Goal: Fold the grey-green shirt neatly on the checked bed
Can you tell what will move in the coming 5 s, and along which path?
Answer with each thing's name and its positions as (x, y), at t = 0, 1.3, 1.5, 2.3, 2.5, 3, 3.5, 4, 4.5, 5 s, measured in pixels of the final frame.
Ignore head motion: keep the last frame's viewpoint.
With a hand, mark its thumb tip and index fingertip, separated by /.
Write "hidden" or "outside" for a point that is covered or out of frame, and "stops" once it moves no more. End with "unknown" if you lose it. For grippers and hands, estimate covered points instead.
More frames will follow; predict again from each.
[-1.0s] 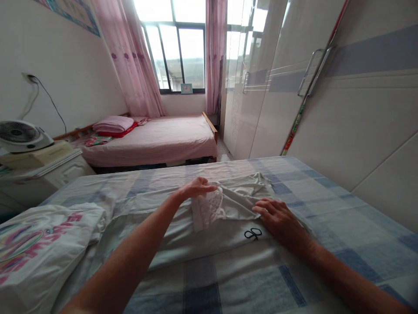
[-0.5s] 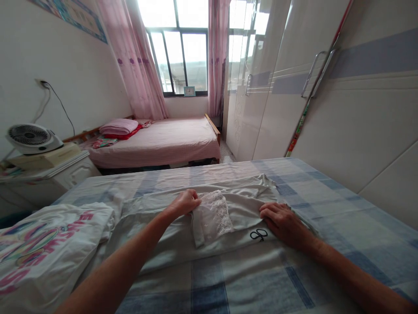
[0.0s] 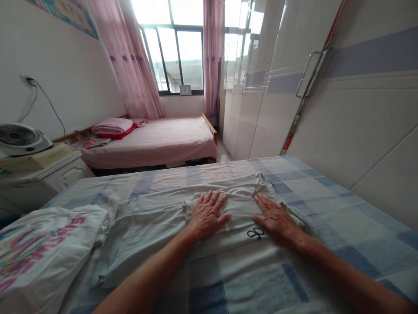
grey-green shirt: (210, 222) (210, 218) (210, 219) (209, 221) (207, 220) (219, 219) (241, 199) (241, 207) stops
left hand: (231, 216)/(227, 197) (157, 214)/(150, 203) (138, 218)/(134, 209) (133, 228)/(131, 229) (133, 227)/(134, 225) (184, 198)/(185, 188) (275, 212)/(266, 196) (224, 215)/(209, 193) (214, 194)/(213, 186) (225, 200)/(218, 185)
right hand: (252, 217)/(252, 199) (222, 192)/(222, 181) (224, 199)/(224, 188) (231, 209)/(229, 194) (227, 222)/(223, 206) (231, 216)/(226, 203) (283, 189)/(267, 183) (271, 199)/(268, 185) (260, 186)/(258, 184) (248, 175)/(249, 179)

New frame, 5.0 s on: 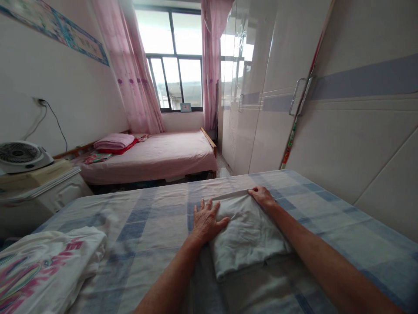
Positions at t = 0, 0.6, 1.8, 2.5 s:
grey-green shirt: (244, 229) (247, 227) (244, 230) (262, 218)
left hand: (228, 219)/(219, 203) (239, 229)/(231, 210) (207, 238)/(223, 221) (227, 200)/(228, 206)
right hand: (250, 191)/(251, 194) (272, 218)/(273, 213) (273, 243)/(263, 218) (258, 237)/(250, 220)

